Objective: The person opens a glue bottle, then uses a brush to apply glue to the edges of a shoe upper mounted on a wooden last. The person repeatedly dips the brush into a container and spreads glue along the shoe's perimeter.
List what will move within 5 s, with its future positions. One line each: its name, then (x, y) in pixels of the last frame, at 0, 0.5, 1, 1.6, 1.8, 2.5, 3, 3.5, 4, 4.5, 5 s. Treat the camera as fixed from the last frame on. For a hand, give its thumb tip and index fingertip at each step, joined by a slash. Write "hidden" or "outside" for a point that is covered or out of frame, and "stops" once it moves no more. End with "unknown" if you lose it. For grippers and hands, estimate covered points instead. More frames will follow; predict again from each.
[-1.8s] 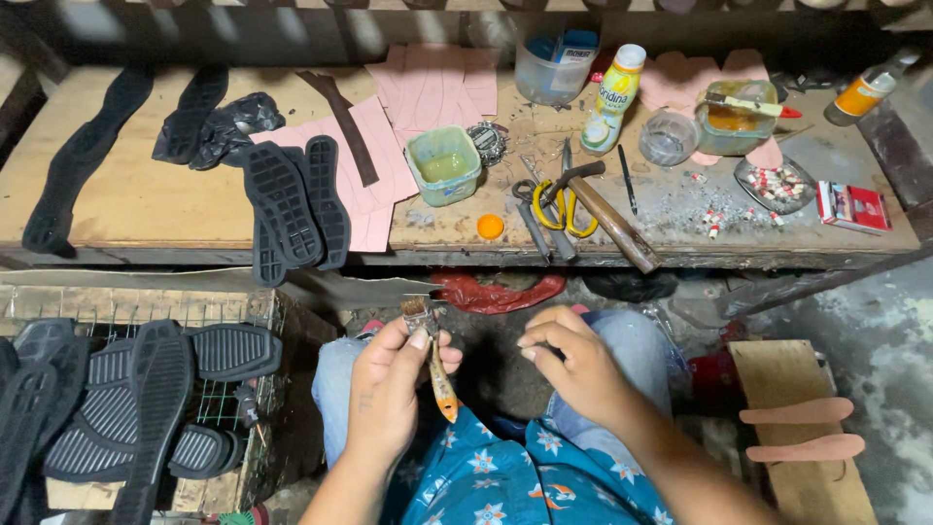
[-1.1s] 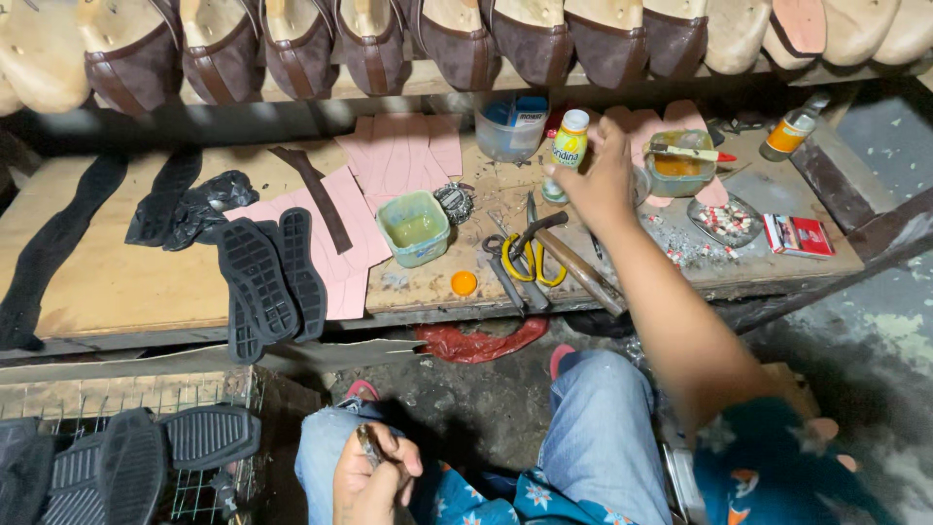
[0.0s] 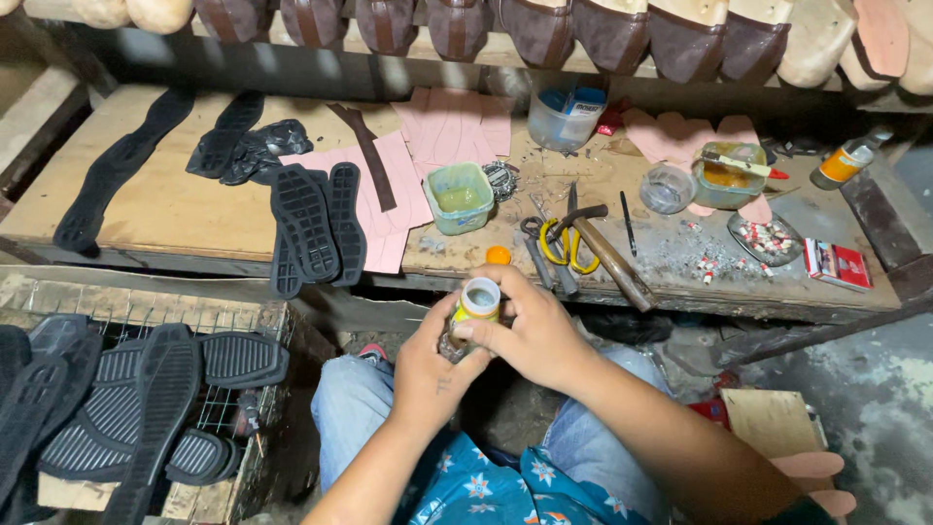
glue brush with orange-tipped wooden handle: (452, 347) (420, 384) (422, 371) (439, 367) (444, 372) (447, 382) (459, 386) (463, 388) (463, 386) (469, 382) (474, 373)
plastic bottle with yellow-green label: (474, 314) (441, 356) (442, 346) (455, 344) (459, 348) (468, 358) (476, 365) (480, 365) (482, 364) (486, 357) (496, 346)
orange bottle cap: (499, 257) (499, 257) (489, 261) (479, 323) (478, 331) (498, 332) (502, 352) (502, 350) (507, 344) (506, 338) (502, 328)
left hand: (492, 349)/(460, 289) (466, 383)/(443, 338) (463, 375)/(440, 329) (473, 374)/(444, 322) (479, 380)/(453, 324) (488, 390)/(465, 334) (492, 394)/(471, 337) (496, 395)/(473, 337) (502, 396)/(477, 335) (508, 385)/(484, 331) (507, 373)/(491, 327)
right hand: (470, 334)/(474, 277) (498, 272)/(512, 240) (488, 288)/(495, 251) (486, 357)/(464, 305) (485, 366)/(461, 312) (495, 375)/(479, 324) (507, 384)/(488, 332) (505, 392)/(495, 327) (512, 376)/(502, 325) (497, 361)/(504, 318) (491, 351)/(499, 308)

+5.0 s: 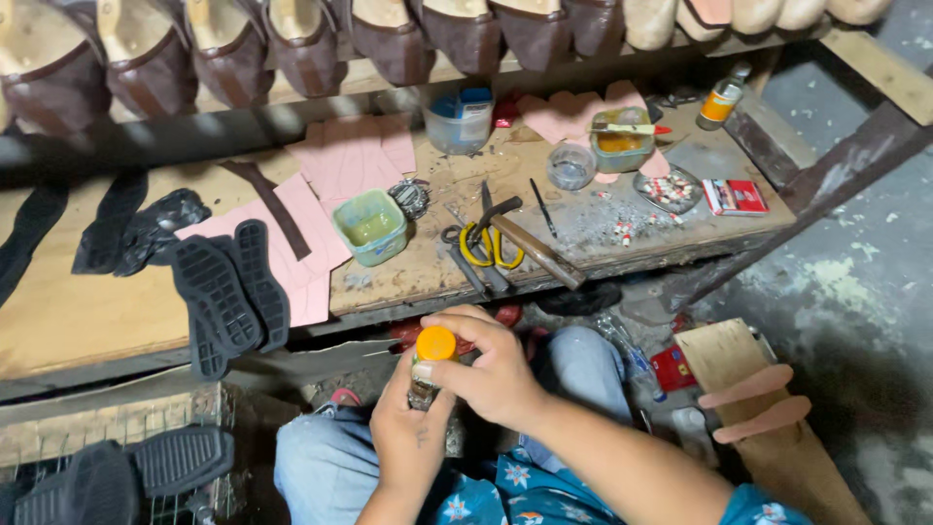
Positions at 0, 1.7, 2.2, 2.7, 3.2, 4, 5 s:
glue brush with orange-tipped wooden handle: (421, 395) hidden (497, 375) (455, 265) (403, 242) (344, 284) (354, 210)
plastic bottle with yellow-green label: (430, 365) (776, 126) (756, 122) stops
orange bottle cap: (436, 344) (823, 77) hidden hidden hidden hidden hidden
left hand: (454, 386)/(427, 345) (395, 396)/(383, 396) (439, 402)/(437, 403) (322, 438)/(345, 446) (389, 402)/(407, 428) (343, 301)/(347, 274) (346, 237)/(346, 211)
right hand: (428, 370)/(426, 326) (794, 112)/(807, 107) (499, 365)/(467, 370) (436, 283)/(426, 264) (421, 249)/(400, 232) (399, 351)/(404, 312) (424, 434)/(422, 424)

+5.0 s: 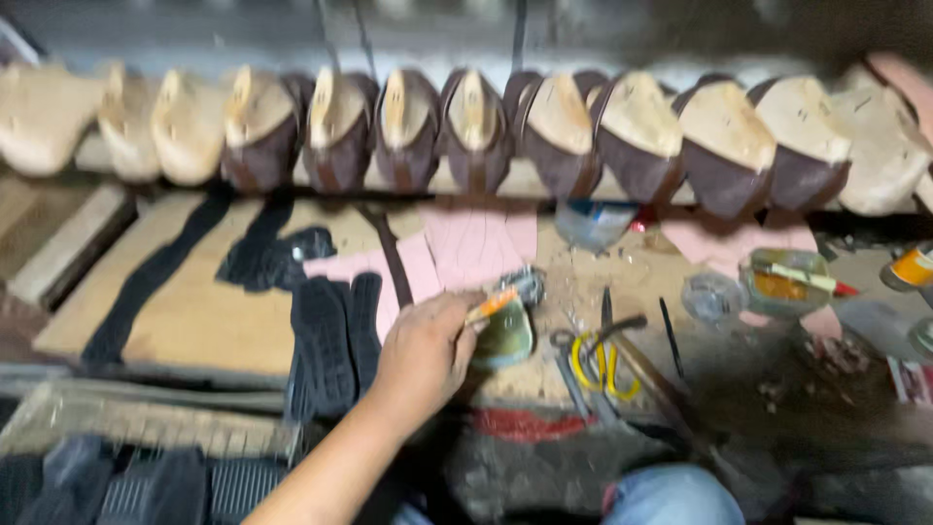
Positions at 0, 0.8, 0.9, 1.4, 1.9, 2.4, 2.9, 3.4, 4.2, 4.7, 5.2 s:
glue brush with orange-tipped wooden handle: (483, 311) (541, 386) (555, 390) (558, 415) (652, 308) (625, 157) (751, 179) (555, 141) (556, 385) (570, 303) (516, 299)
brown shoe upper on wooden last: (558, 134) (558, 134) (558, 134) (558, 134) (558, 134) (558, 134) (558, 134) (553, 103) (445, 507) outside (394, 524)
left hand: (468, 336)/(474, 309) (331, 523)/(302, 485) outside/(252, 514) (386, 364)/(376, 364) (481, 394)/(473, 419) (421, 461)/(420, 480) unknown
right hand: outside/(474, 518) (513, 404)/(510, 385) (527, 403)/(522, 385) (554, 420)/(539, 405) (627, 312)/(628, 285) (606, 188)/(680, 107) (685, 166)/(719, 144) (544, 173)/(561, 89) (523, 372)/(500, 356) (583, 276)/(562, 294) (502, 321)/(505, 305)

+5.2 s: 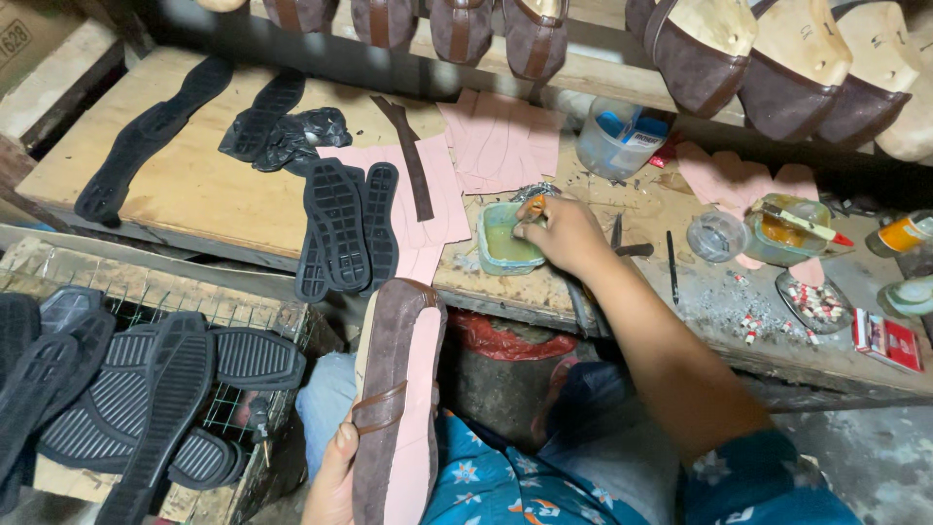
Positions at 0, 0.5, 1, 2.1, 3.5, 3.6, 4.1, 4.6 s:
glue brush with orange-tipped wooden handle: (535, 213) (555, 202) (587, 233) (605, 327) (578, 360) (574, 366) (596, 338) (585, 350)
brown shoe upper on wooden last: (395, 403) (393, 392) (413, 387) (451, 372) (440, 372) stops
left hand: (344, 423)/(379, 390) (332, 412)/(407, 369) (358, 387)/(432, 359) (427, 403)/(436, 339) (430, 401)/(424, 336) stops
right hand: (518, 233)/(523, 219) (536, 216)/(546, 206) (565, 238)/(567, 245) (570, 333)/(583, 306) (541, 362)/(547, 336) (539, 369)/(546, 343) (566, 339)/(572, 314) (554, 350)/(558, 328)

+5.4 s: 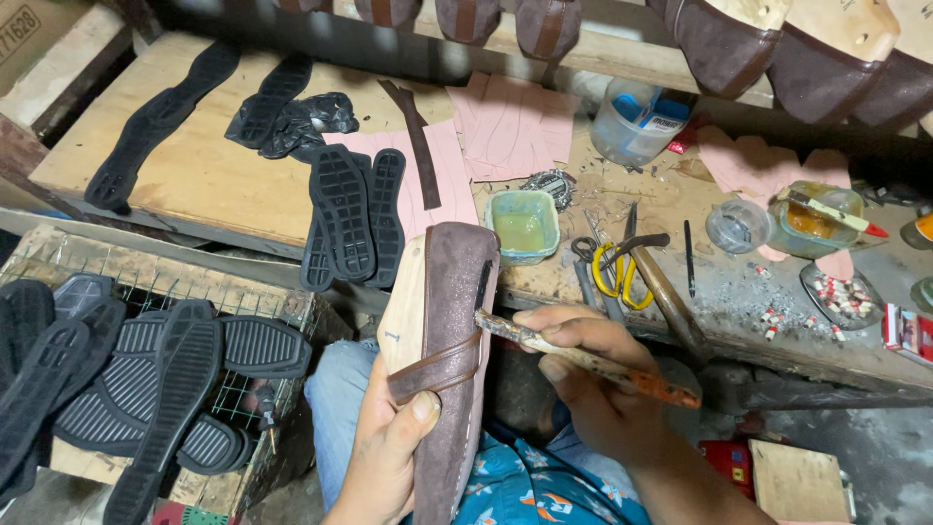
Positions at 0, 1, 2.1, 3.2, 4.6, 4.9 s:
glue brush with orange-tipped wooden handle: (586, 359) (601, 266) (590, 269) (544, 197) (585, 246) (598, 269)
brown shoe upper on wooden last: (439, 365) (440, 271) (436, 279) (400, 289) (458, 306) (459, 308)
left hand: (429, 396)/(426, 326) (430, 293)/(432, 233) (425, 301)/(428, 242) (347, 300)/(411, 268) (405, 286)/(452, 260) (416, 295)/(442, 253)
right hand: (553, 366)/(557, 339) (563, 272)/(569, 242) (551, 275)/(556, 245) (527, 218)/(538, 203) (550, 254)/(557, 230) (551, 278)/(563, 251)

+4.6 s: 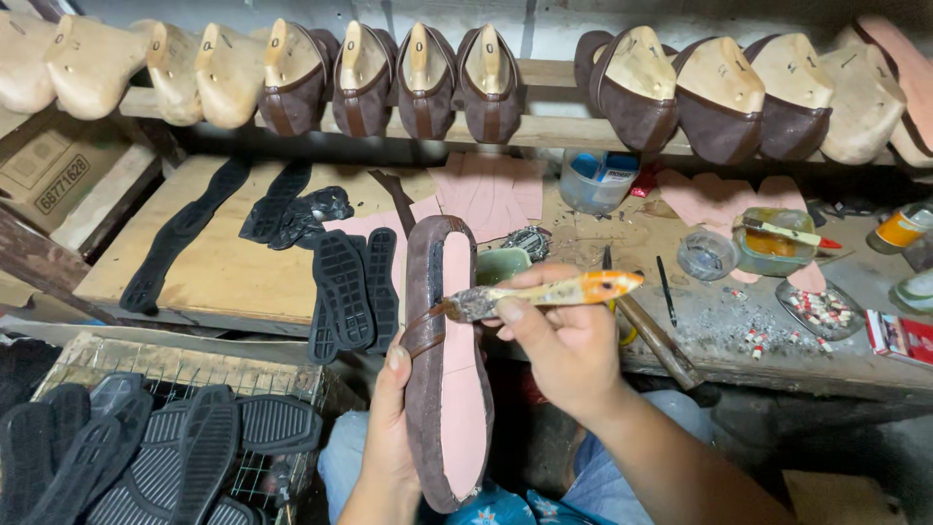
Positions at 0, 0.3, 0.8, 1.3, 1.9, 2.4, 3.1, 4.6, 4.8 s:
glue brush with orange-tipped wooden handle: (542, 295) (554, 313) (546, 323) (562, 331) (557, 338) (564, 342) (552, 356) (548, 347) (543, 334)
left hand: (394, 349)/(437, 321) (404, 355)/(428, 316) (410, 362)/(418, 316) (417, 371)/(414, 317) (416, 372)/(405, 319) (416, 371)/(413, 317) (405, 337)/(424, 307) (399, 332)/(429, 317) (398, 339)/(431, 320)
right hand: (513, 306)/(517, 284) (517, 326)/(522, 302) (510, 336)/(514, 313) (520, 341)/(528, 316) (522, 349)/(527, 323) (521, 349)/(527, 323) (511, 355)/(519, 331) (500, 357)/(509, 334) (502, 352)/(507, 326)

